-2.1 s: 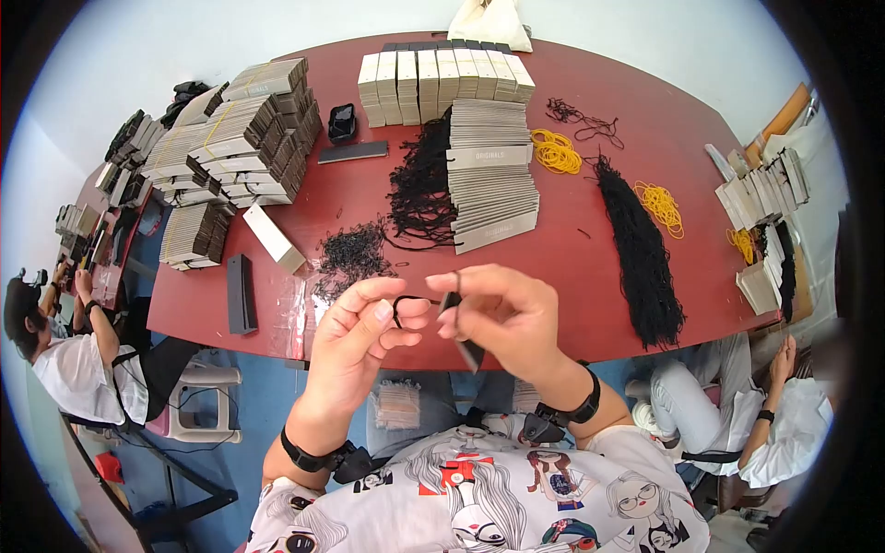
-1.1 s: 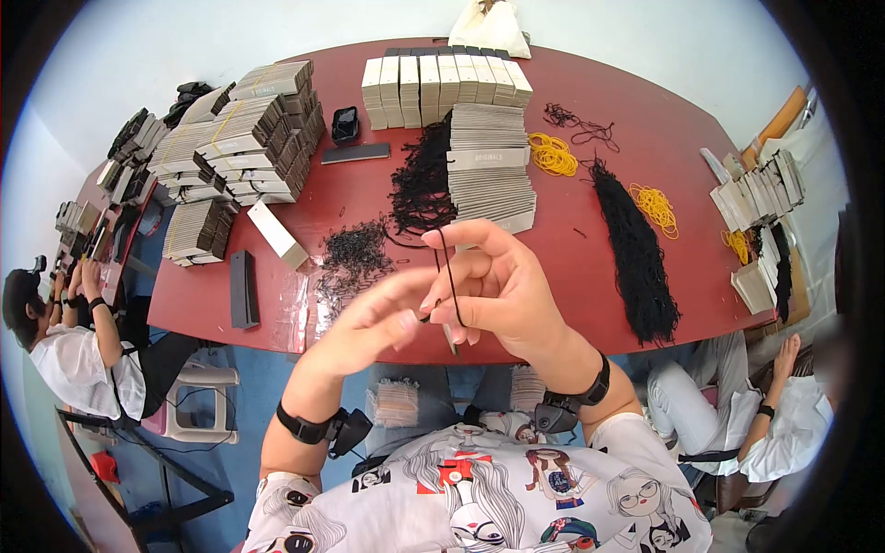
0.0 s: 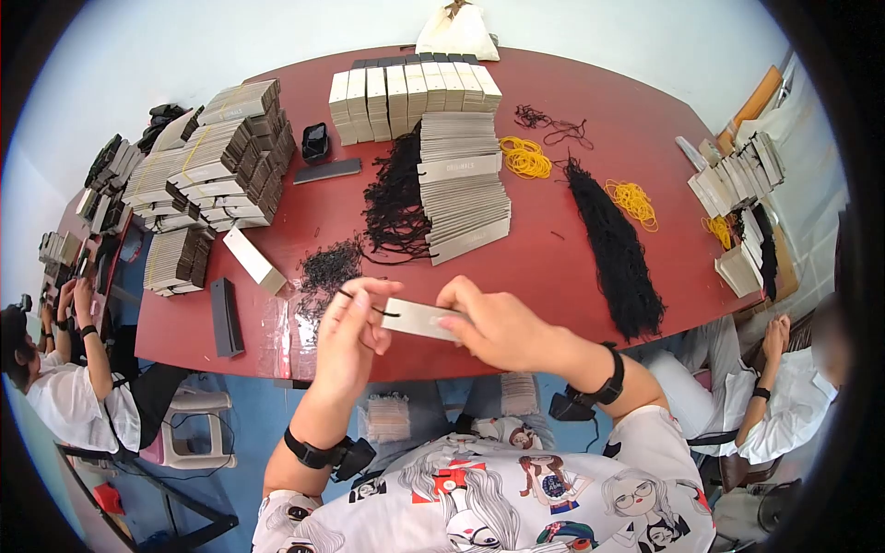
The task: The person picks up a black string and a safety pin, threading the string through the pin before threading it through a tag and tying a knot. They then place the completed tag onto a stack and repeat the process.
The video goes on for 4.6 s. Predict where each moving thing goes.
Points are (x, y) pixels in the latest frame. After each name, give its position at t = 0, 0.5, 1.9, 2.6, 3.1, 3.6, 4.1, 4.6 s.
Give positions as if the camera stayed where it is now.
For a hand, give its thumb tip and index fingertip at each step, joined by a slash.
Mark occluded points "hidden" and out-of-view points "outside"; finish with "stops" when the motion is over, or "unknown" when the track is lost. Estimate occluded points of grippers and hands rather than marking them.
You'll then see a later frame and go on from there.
grey card tag: (422, 321) (457, 154) (458, 170) stops
black string: (364, 304) (386, 169) hidden hidden hidden hidden hidden hidden
black string: hidden hidden (646, 210) (646, 207) (675, 196) (647, 169) (452, 297) (481, 294)
left hand: (365, 297)/(380, 291) (338, 189)/(336, 177) (369, 291)/(369, 287) (371, 294)/(378, 282) stops
right hand: (446, 325)/(448, 301) (462, 167)/(464, 159) (664, 203)/(667, 208) (655, 180)/(652, 193) (688, 154)/(692, 151) (642, 116)/(640, 110) (451, 243)/(454, 238) (497, 329)/(503, 317)

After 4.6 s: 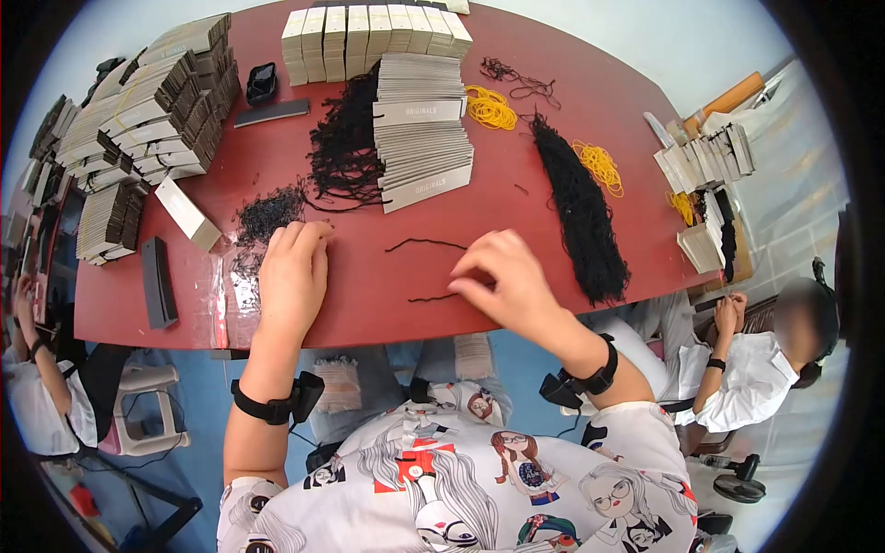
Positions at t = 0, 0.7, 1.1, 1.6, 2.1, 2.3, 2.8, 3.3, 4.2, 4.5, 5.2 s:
black string: (442, 246) (393, 244) (395, 255) (374, 266) (367, 287) (369, 299) (366, 275) (400, 306) (361, 270) (362, 284) (344, 249)
left hand: (320, 244)/(326, 235) (318, 248)/(328, 235) (361, 277)/(364, 258) (364, 278)/(362, 265) (365, 296)/(357, 273) (362, 309)/(357, 287) (344, 289)/(327, 250) (358, 291)/(357, 284) (350, 294)/(345, 284) (355, 292)/(350, 269) (334, 241)/(328, 238)
right hand: (461, 286)/(468, 273) (407, 244)/(413, 237) (394, 250)/(398, 253) (386, 274)/(378, 278) (386, 286)/(382, 291) (380, 302)/(376, 306) (381, 284)/(376, 282) (384, 267)/(380, 268) (375, 275)/(374, 273) (382, 276)/(375, 278) (362, 254)/(349, 272)

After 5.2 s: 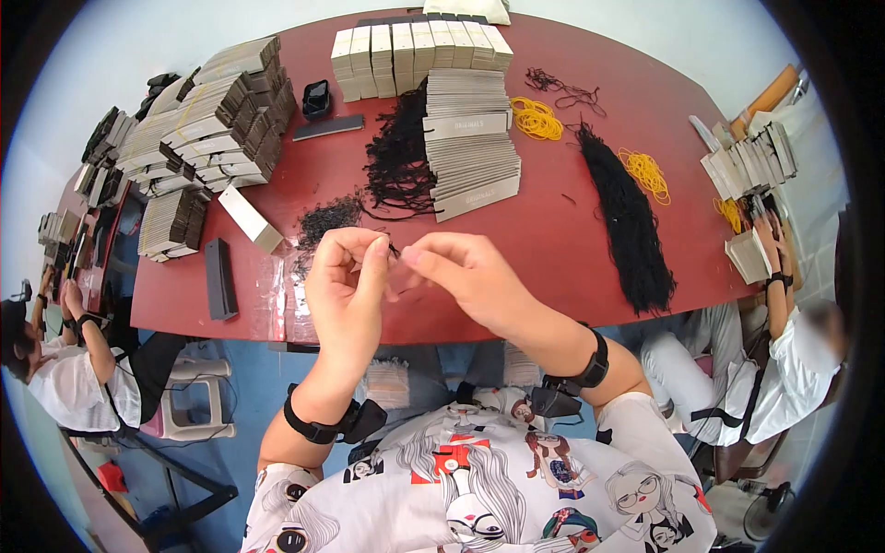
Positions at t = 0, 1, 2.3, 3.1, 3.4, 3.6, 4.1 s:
black string: (394, 252) (412, 277) (397, 295) (403, 281) (402, 278) (402, 280) (405, 289)
left hand: (384, 245)/(379, 242) (410, 276)/(408, 270) (383, 286)/(391, 286) (396, 291)/(392, 283) (385, 284)/(388, 279) (388, 285)/(390, 278) (392, 292)/(395, 288)
right hand: (410, 257)/(399, 273) (419, 281)/(424, 270) (408, 297)/(408, 283) (413, 276)/(414, 267) (427, 272)/(427, 253) (424, 293)/(420, 284) (423, 289)/(418, 278)

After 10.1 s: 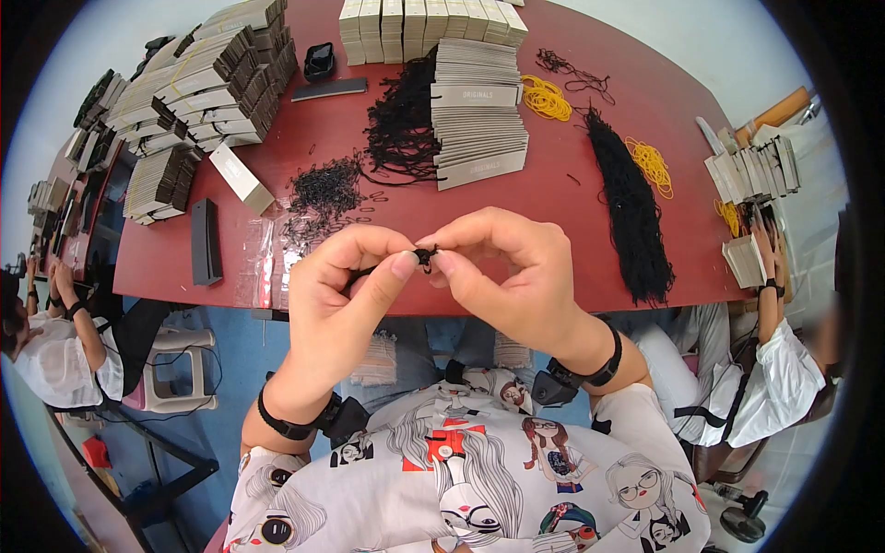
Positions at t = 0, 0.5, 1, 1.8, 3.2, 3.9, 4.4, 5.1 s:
black string: (422, 257) (423, 254) (415, 249) (412, 251) (427, 254) (424, 253) (338, 281) (195, 392)
small black safety pin: (427, 270) hidden hidden hidden hidden (436, 263) (394, 257) (218, 401)
left hand: (407, 263)/(409, 253) (409, 267)/(408, 256) (393, 264)/(398, 248) (393, 250)/(400, 245) (410, 262)/(411, 250) (405, 263)/(404, 251) (272, 325)/(297, 304) (187, 392)/(186, 390)
right hand: (441, 260)/(436, 247) (440, 261)/(440, 250) (441, 258)/(435, 242) (447, 265)/(441, 257) (442, 257)/(445, 239) (449, 246)/(448, 243) (412, 221)/(407, 236) (225, 176)/(249, 159)

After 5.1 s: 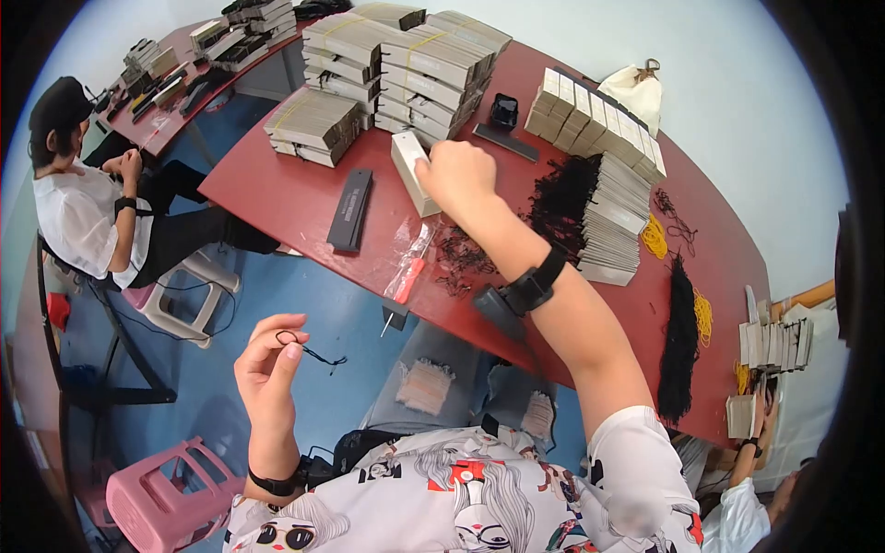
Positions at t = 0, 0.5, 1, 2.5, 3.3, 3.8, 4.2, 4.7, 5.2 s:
black string: (307, 350) (318, 346) (355, 354) (380, 331) (379, 341) (374, 343) (406, 357) (588, 351) (620, 321)
grey card tag: (412, 160) (426, 146) (408, 346) (406, 337) (397, 350) (380, 361) (432, 385) (579, 365) (623, 337)
left hand: (297, 345)/(297, 343) (314, 347)/(314, 343) (356, 363)/(360, 359) (375, 331)/(370, 331) (375, 346)/(376, 348) (363, 360)/(368, 339) (388, 367)/(392, 362) (543, 334)/(544, 328) (588, 317)/(604, 299)
right hand: (417, 165)/(440, 165) (436, 175)/(459, 167) (427, 363)/(431, 351) (420, 354)/(419, 335) (407, 376)/(421, 365) (409, 375)/(403, 355) (440, 371)/(427, 351) (617, 349)/(616, 353) (660, 330)/(662, 311)

